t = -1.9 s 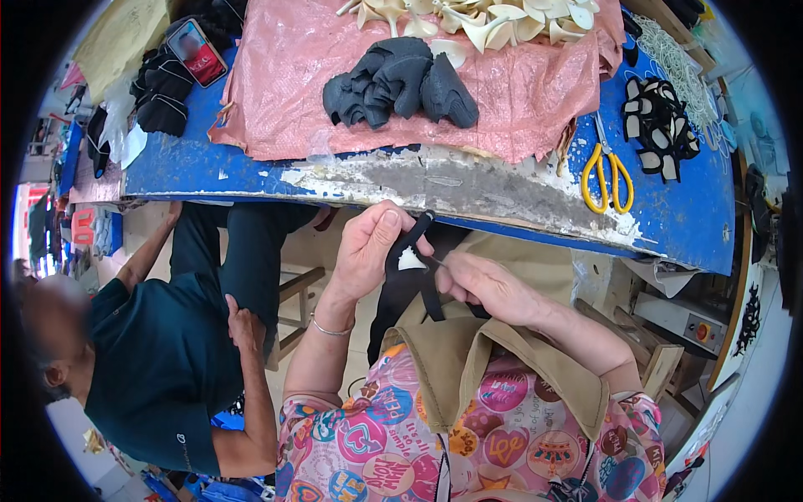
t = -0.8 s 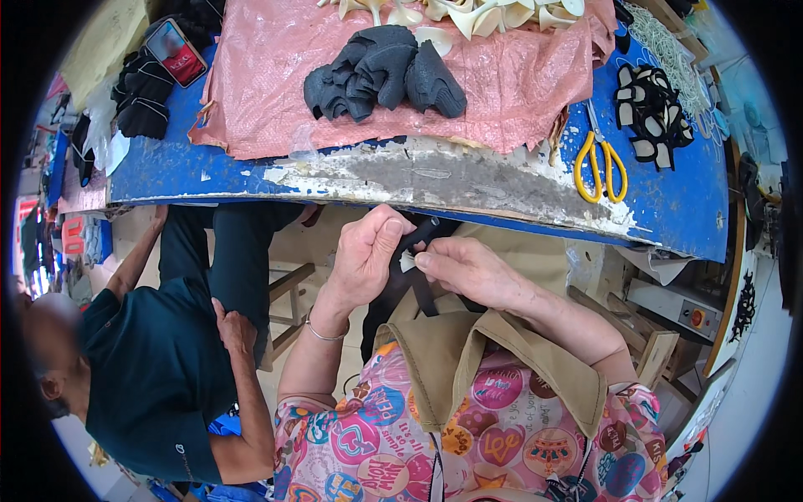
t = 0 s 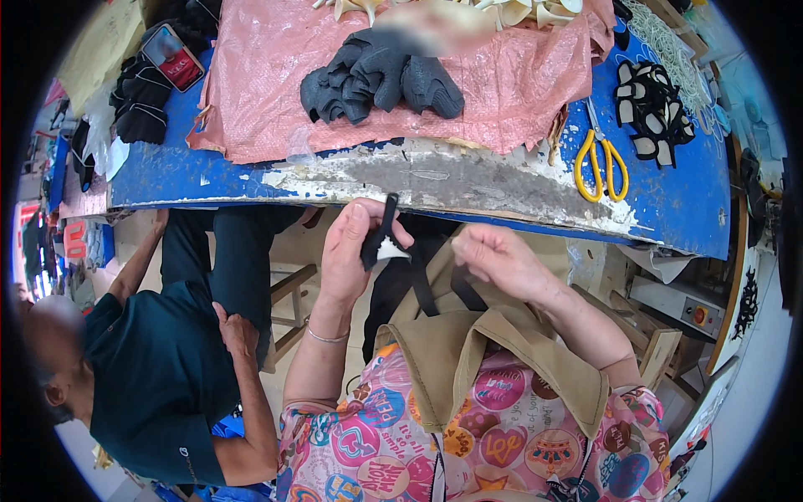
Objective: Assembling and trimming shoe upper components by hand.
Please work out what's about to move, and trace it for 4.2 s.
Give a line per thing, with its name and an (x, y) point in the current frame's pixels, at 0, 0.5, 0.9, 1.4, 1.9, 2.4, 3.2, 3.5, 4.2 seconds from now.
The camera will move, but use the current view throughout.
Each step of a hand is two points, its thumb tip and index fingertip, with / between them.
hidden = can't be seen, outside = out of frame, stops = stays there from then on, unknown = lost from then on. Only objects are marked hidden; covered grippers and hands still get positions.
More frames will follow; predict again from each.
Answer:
black fabric-covered shoe heel: (384, 240) (388, 250) (405, 233) (409, 233) (426, 272) (410, 316) (367, 265) (413, 260) (402, 286)
small red-handled snips: (458, 220) (496, 187) (523, 163) (535, 164) stops
yellow-handled scissors: (600, 154) (600, 154) (600, 154) (600, 154) (600, 154) (600, 154) (600, 154) (590, 153) (476, 289)
left hand: (359, 207)/(390, 212) (384, 241)/(391, 236) (400, 220)/(419, 216) (407, 222)/(423, 217) (404, 246)/(422, 228) (384, 295)/(392, 272) (350, 239)/(372, 234) (412, 238)/(425, 229) (399, 268)/(414, 262)
right hand: (450, 251)/(457, 271) (483, 216)/(483, 228) (520, 175)/(530, 161) (420, 257)/(429, 241) (419, 295)/(434, 268) (401, 318)/(414, 298) (617, 186)/(629, 180) (594, 179)/(612, 165) (471, 342)/(481, 264)

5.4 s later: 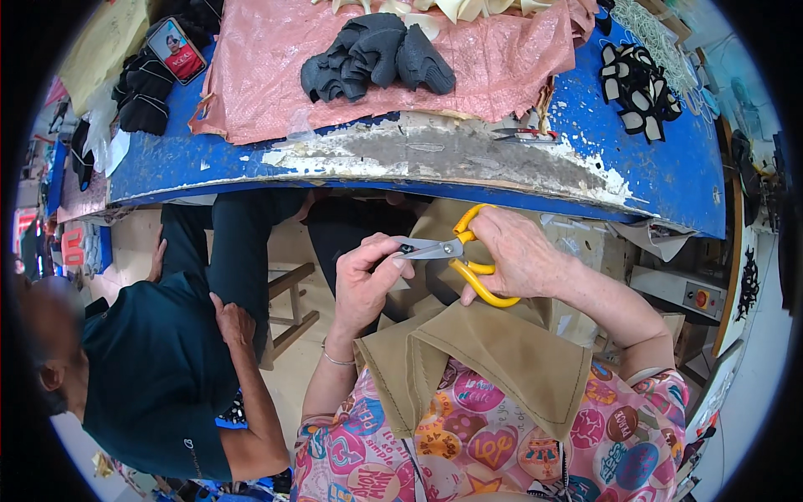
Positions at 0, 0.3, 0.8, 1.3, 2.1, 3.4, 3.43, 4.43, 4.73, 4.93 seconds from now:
black fabric-covered shoe heel: (401, 266) (399, 266) (392, 263) (395, 257) (398, 230) (398, 234) (398, 232) (393, 217) (403, 215) (379, 238)
yellow-handled scissors: (462, 254) (463, 255) (483, 227) (592, 189) (626, 153) stops
left hand: (400, 260)/(409, 243) (396, 260)/(406, 248) (399, 259)/(405, 240) (399, 264)/(398, 242) (361, 224)/(371, 199) (404, 250)/(395, 221) (409, 249)/(396, 220) (382, 228)/(380, 240) (365, 239)/(357, 215) (400, 242)/(381, 216)
right hand: (465, 304)/(475, 235) (462, 299)/(477, 240) (478, 269)/(489, 211) (568, 220)/(596, 177) (502, 217)/(501, 174) (426, 216)/(395, 215) (423, 218)/(393, 213) (413, 231)/(404, 193) (419, 230)/(406, 191) (396, 249)/(379, 213)

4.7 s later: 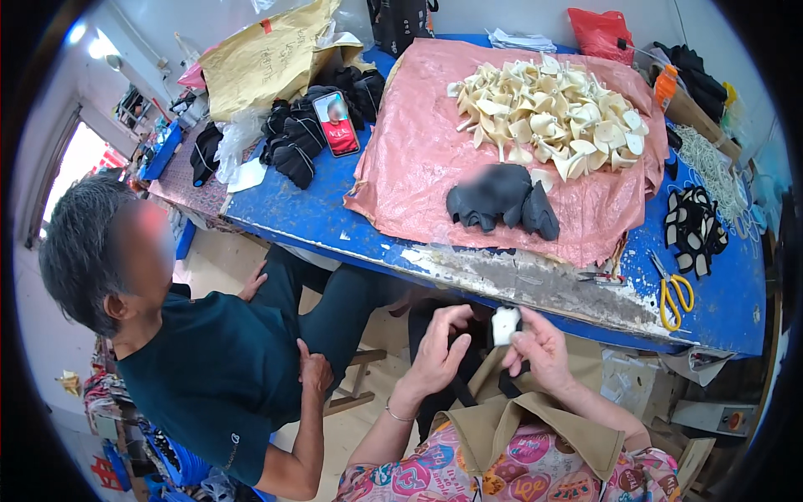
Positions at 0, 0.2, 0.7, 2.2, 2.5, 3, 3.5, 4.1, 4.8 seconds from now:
black fabric-covered shoe heel: (504, 325) (482, 338) (481, 339) (478, 344) (474, 332) (490, 323) (560, 279) (503, 319) (515, 328)
left hand: (473, 337)/(472, 318) (495, 345)/(488, 323) (487, 331)/(475, 330) (500, 352)/(500, 332) (500, 329)/(494, 316) (512, 326)/(507, 304) (496, 320)/(498, 298) (493, 320)/(493, 311) (507, 327)/(506, 308)
right hand: (514, 338)/(510, 309) (495, 348)/(487, 320) (494, 325)/(496, 318) (483, 314)/(458, 328) (492, 308)/(466, 314) (505, 304)/(491, 296) (565, 259)/(550, 262) (529, 311)/(515, 309) (524, 328)/(531, 324)

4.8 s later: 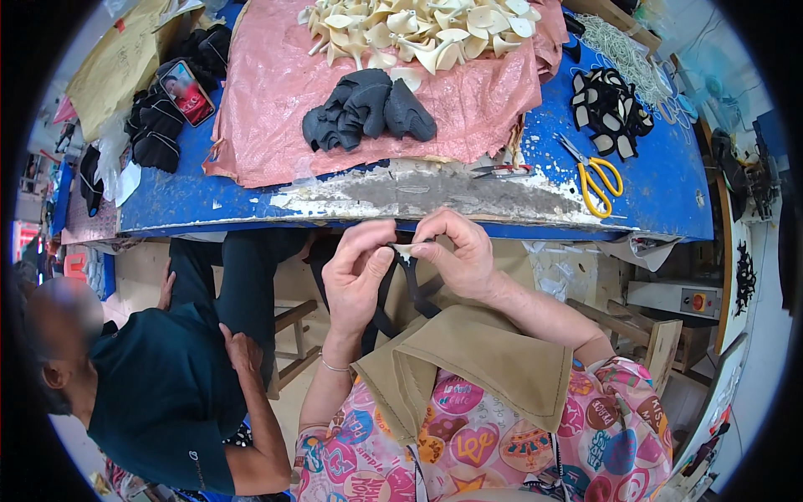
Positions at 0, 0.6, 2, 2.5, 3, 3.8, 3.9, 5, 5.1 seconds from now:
dark grey fabric piece: (410, 112) (410, 112) (410, 112) (410, 112) (401, 116) (394, 176) (366, 167) (326, 162) (320, 164)
left hand: (393, 253)/(386, 231) (401, 270)/(388, 227) (410, 220)/(412, 193) (412, 180)/(415, 153) (402, 175)/(406, 154) (392, 178)/(388, 151) (363, 170)/(365, 147) (342, 159)/(350, 147) (338, 159)/(345, 146)
right hand: (414, 249)/(421, 242) (421, 261)/(419, 256) (471, 112)/(467, 101) (409, 132)/(414, 116) (422, 122)/(421, 117) (410, 196)/(410, 189) (417, 178)/(415, 169) (453, 47)/(454, 29) (463, 41)/(465, 18)

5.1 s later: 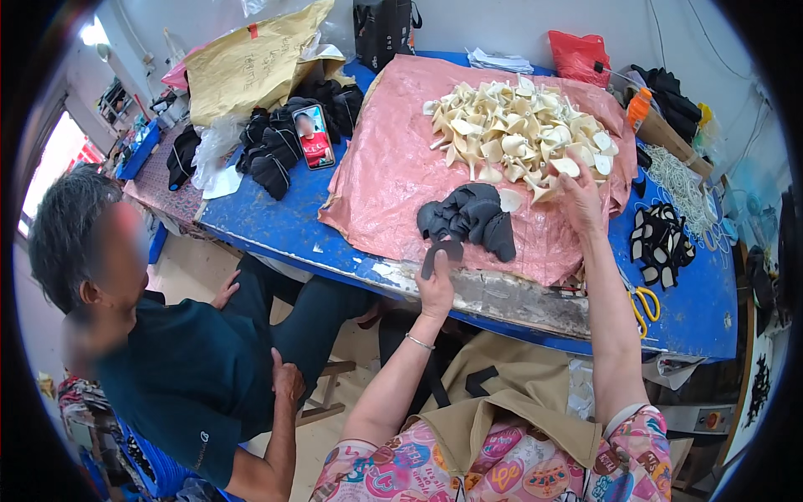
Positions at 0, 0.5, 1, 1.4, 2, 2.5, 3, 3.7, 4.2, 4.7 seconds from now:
dark grey fabric piece: (442, 255) (436, 273) (461, 300) (466, 304) (469, 307) (472, 310) (472, 306) (469, 305) (464, 321) (488, 346)
cream plastic shoe heel: (565, 168) (539, 298) (523, 314) (518, 318) (488, 311) (490, 314) (487, 313) (480, 310) (479, 327) (495, 363)
left hand: (442, 251)/(448, 241) (414, 264)/(433, 249) (448, 293)/(462, 274) (445, 295)/(465, 277) unknown
right hand: (561, 176)/(564, 153) (552, 301)/(542, 267) (533, 322)/(521, 299) (518, 328)/(517, 298) (481, 323)/(488, 302) (484, 324)/(493, 304) (485, 322)/(491, 305) (480, 324)/(489, 300) (487, 345)/(493, 313) (492, 360)/(491, 352)

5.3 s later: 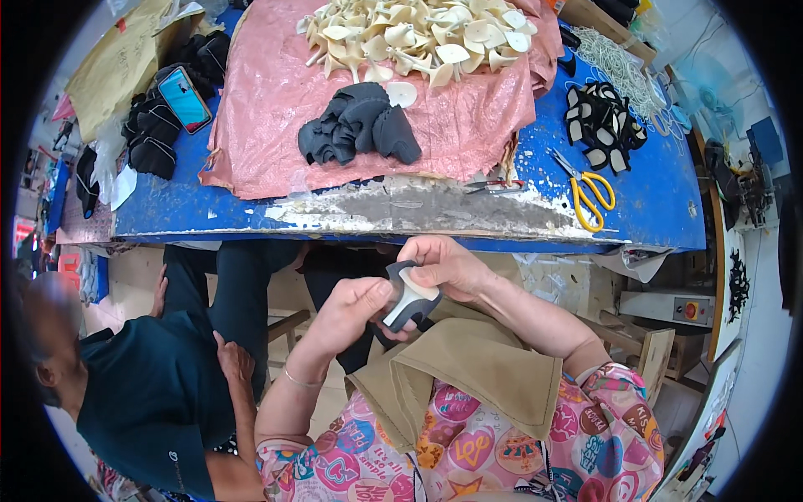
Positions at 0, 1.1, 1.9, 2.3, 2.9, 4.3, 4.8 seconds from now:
dark grey fabric piece: (404, 299) (399, 284) (397, 269) (387, 272) (368, 276) (359, 284) (360, 283)
cream plastic shoe heel: (414, 291) (393, 272) (390, 256) (385, 261) (369, 263) stops
left hand: (388, 285)/(404, 301) (370, 292)/(378, 319) (388, 276)/(358, 236) (386, 272)/(366, 243) (369, 270)/(352, 249) (364, 273)/(346, 249) (363, 270)/(358, 248)
right hand: (414, 273)/(404, 269) (429, 248)/(414, 225) (398, 261)/(397, 243) (405, 263)/(391, 248) (391, 266)/(386, 232) (387, 261)/(382, 258) (375, 266)/(376, 262)

